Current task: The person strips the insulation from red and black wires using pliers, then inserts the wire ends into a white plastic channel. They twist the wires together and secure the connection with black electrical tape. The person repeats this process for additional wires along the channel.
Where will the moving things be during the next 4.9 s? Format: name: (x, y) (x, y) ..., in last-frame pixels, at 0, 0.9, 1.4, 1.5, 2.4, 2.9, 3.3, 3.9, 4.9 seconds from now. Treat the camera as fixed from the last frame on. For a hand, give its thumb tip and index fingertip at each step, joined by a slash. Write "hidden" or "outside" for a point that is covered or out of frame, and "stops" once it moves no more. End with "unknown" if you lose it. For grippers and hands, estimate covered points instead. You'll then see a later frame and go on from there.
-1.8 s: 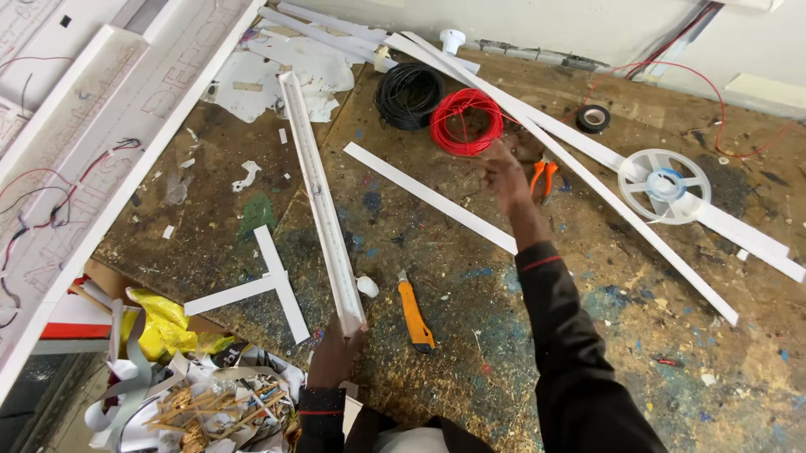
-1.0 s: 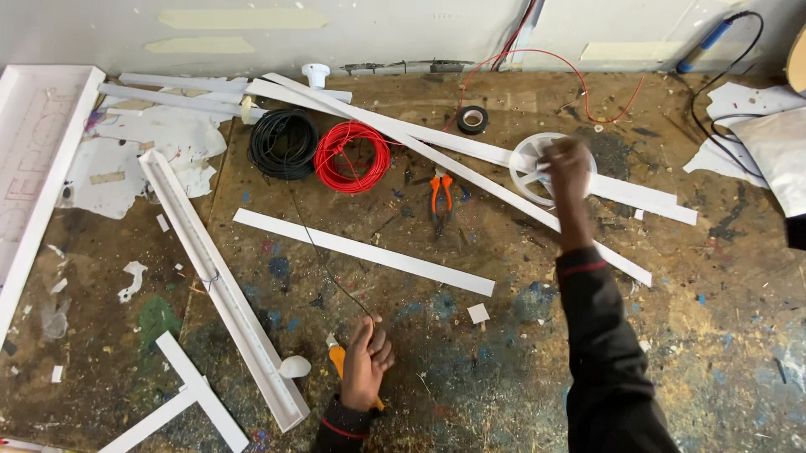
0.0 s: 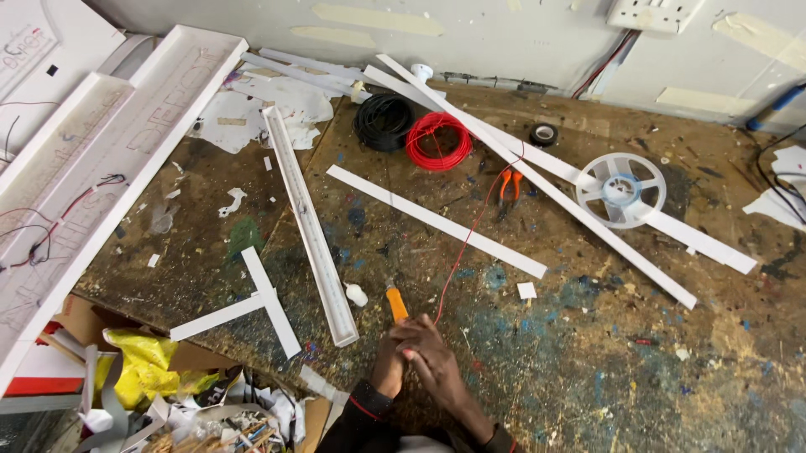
orange-handled pliers: (510, 180) (510, 180) (494, 205) (470, 257) (424, 326) (433, 336) (431, 332) (431, 323) (421, 313)
length of red wire: (475, 226) (535, 231) stops
length of black wire: (393, 226) (367, 216) (381, 227) (375, 223) (362, 222) (354, 223) (361, 220) (374, 227) (368, 220)
left hand: (408, 315)/(421, 314) (422, 318)/(426, 326) (410, 323)/(412, 333) (401, 319)/(410, 322) (392, 320)/(400, 311) (391, 318)/(400, 317) (389, 316)/(401, 311) (400, 322)/(410, 326) (397, 317)/(400, 296)
right hand: (404, 354)/(395, 352) (475, 234)/(488, 232) (492, 198)/(483, 206) (474, 270)/(463, 284) (427, 347)/(421, 344) (433, 359)/(421, 356) (431, 349)/(432, 333) (425, 330)/(433, 330) (403, 327)/(425, 333)

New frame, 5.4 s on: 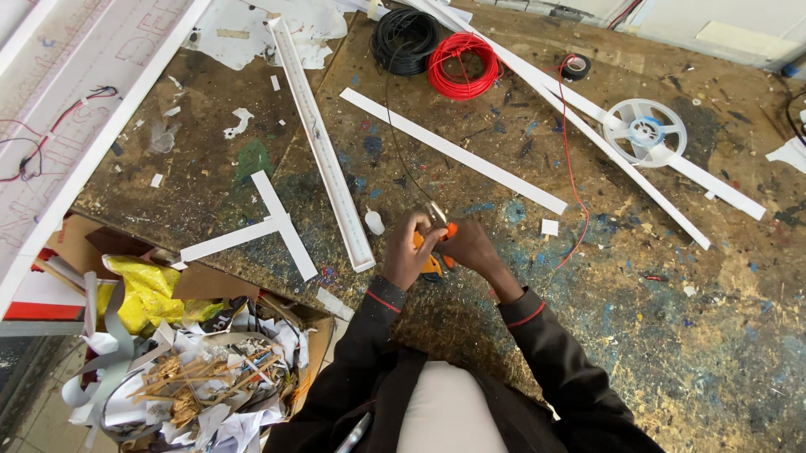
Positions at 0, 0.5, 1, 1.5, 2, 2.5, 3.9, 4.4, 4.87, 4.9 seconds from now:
orange-handled pliers: (446, 229) (458, 190) (441, 182) (441, 179) (453, 203) (540, 239) (492, 217) (471, 246) (443, 245) (443, 245)
length of red wire: (568, 166) (568, 166) (568, 166) (568, 166) (568, 166) (568, 166) (536, 137) (506, 132) (515, 131) (516, 130)
length of black wire: (394, 141) (413, 116) (365, 118) (368, 121) (372, 122) (388, 126) stops
left hand: (437, 230)/(432, 224) (443, 180)/(458, 167) (427, 168)/(421, 156) (431, 171)/(428, 162) (426, 187)/(430, 178) (449, 210)/(421, 193) (435, 234)/(456, 231) (411, 220)/(425, 213) (433, 227)/(439, 205) (433, 226)/(438, 204)
right hand: (428, 246)/(444, 254) (438, 197)/(450, 208) (434, 203)/(453, 195) (441, 196)/(455, 189) (440, 214)/(460, 223) (538, 244)/(535, 254) (499, 196)/(491, 192) (467, 255)/(464, 252) (436, 248)/(437, 251) (435, 248)/(435, 250)

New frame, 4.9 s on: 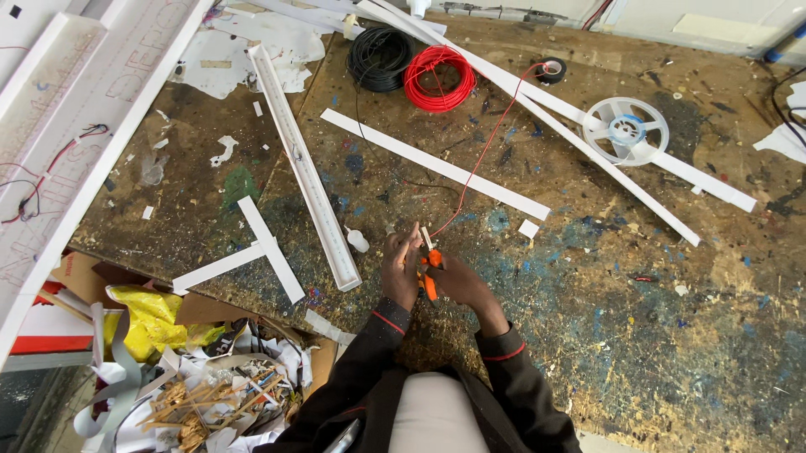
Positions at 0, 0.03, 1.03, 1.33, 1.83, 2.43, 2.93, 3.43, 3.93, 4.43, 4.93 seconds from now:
orange-handled pliers: (431, 260) (431, 261) (424, 201) (420, 192) (427, 180) (453, 231) (462, 231) stops
length of red wire: (486, 146) (487, 145) (486, 115) (444, 88) (441, 100) (447, 119) (431, 136) (387, 112) (360, 98) (371, 93) (365, 81)
left hand: (414, 246)/(418, 223) (413, 245)/(417, 223) (398, 180)/(416, 169) (394, 187)/(386, 165) (399, 156)/(408, 156) (372, 177)/(380, 162) (338, 206)/(347, 193) (283, 170)/(287, 161) (248, 143)/(257, 142) (281, 148)/(286, 149) (283, 148)/(298, 148)
right hand: (422, 266)/(423, 267) (421, 265)/(422, 267) (409, 221)/(427, 218) (414, 207)/(433, 195) (426, 195)/(439, 190) (433, 236)/(462, 225) (344, 215)/(345, 213) (284, 173)/(289, 174) (288, 155)/(294, 152) (285, 171)/(291, 174) (290, 156)/(293, 155)

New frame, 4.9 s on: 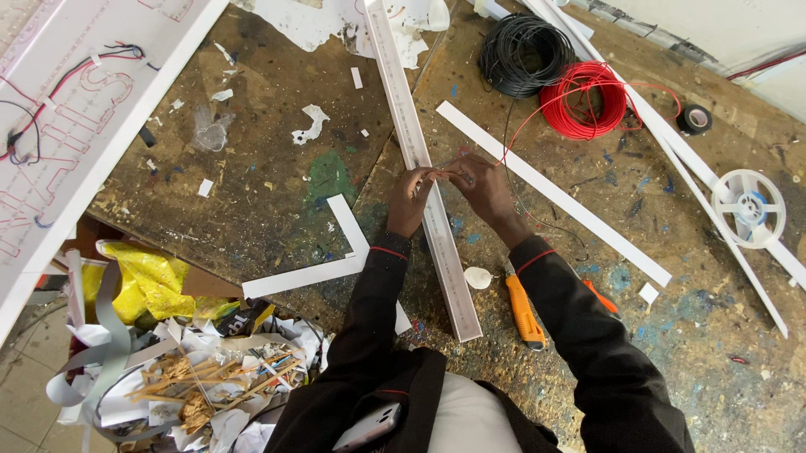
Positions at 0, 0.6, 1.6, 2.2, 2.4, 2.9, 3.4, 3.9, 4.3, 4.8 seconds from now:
length of red wire: (548, 103) (550, 122) (566, 114) (565, 97) (562, 98) (568, 114) (568, 120) (563, 111) (570, 138) (571, 145)
right hand: (437, 176)/(438, 174) (431, 163)/(437, 167) (416, 173)/(426, 174) (421, 173)/(430, 178) (427, 172)/(430, 180) (429, 170)/(433, 171) (426, 182)/(425, 165) (427, 167)/(431, 167) (428, 176)/(433, 184) (430, 185)/(434, 180)

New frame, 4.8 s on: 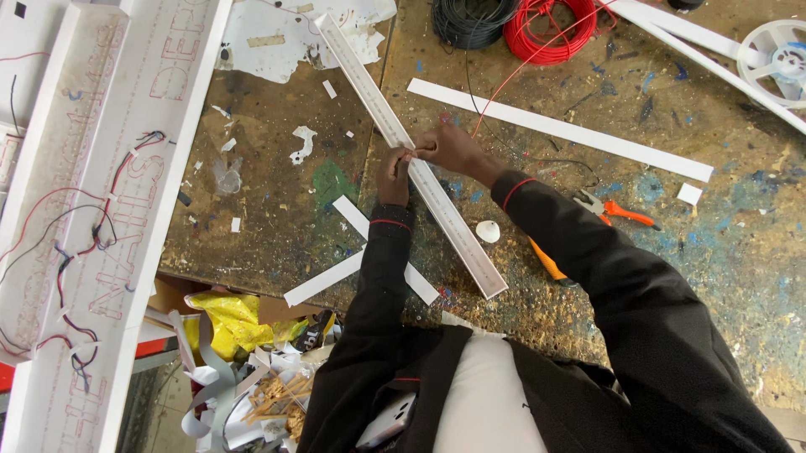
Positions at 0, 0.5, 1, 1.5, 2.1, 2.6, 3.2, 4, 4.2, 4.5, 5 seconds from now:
length of red wire: (519, 68) (535, 66) (535, 56) (530, 77) (523, 76) (526, 79) (516, 76) (518, 64) (530, 48) (535, 74) (534, 63)
right hand: (400, 157)/(407, 152) (398, 162)/(409, 161) (404, 166)/(412, 155) (399, 154)/(413, 158) (396, 168)/(392, 163) (397, 160)/(409, 169) (395, 167)/(400, 162) (403, 142)/(414, 144) (396, 161)/(402, 156) (409, 163)/(419, 166) (405, 163)/(397, 151)

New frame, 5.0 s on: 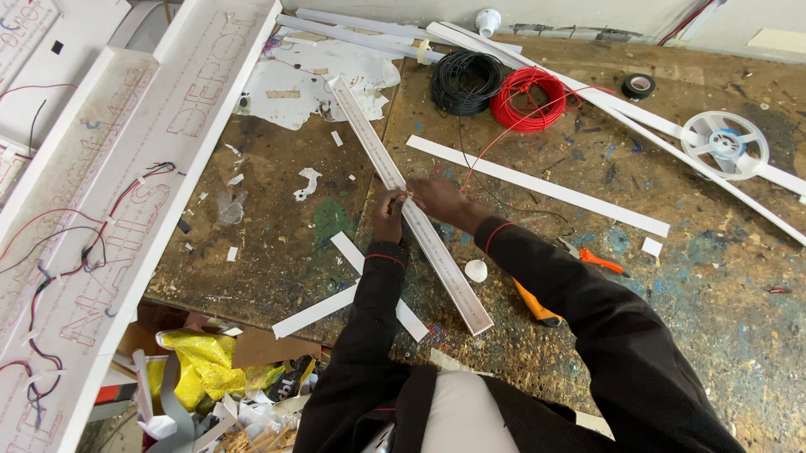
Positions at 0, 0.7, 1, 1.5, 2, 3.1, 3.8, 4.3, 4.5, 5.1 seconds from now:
length of red wire: (516, 125) (510, 135) (495, 125) (493, 126) (510, 138) (501, 128) (500, 122) (501, 126) (497, 123) (505, 118)
length of black wire: (472, 174) (472, 174) (472, 174) (472, 174) (472, 174) (472, 174) (472, 174) (472, 174) (472, 174) (456, 180)
left hand: (405, 182)/(411, 181) (406, 190)/(413, 186) (403, 188)/(411, 186) (402, 189)/(407, 182) (400, 185)/(410, 181) (408, 189)/(413, 179) (399, 201)/(404, 184) (399, 201)/(404, 189) (397, 201)/(402, 190) (434, 187)/(433, 171)
right hand: (404, 200)/(396, 190) (391, 190)/(404, 176) (402, 189)/(406, 192) (395, 195)/(399, 201) (397, 200)/(398, 213) (405, 202)/(405, 215) (455, 196)/(451, 195) (536, 280)/(537, 278) (566, 248)/(567, 242) (478, 194)/(474, 195)

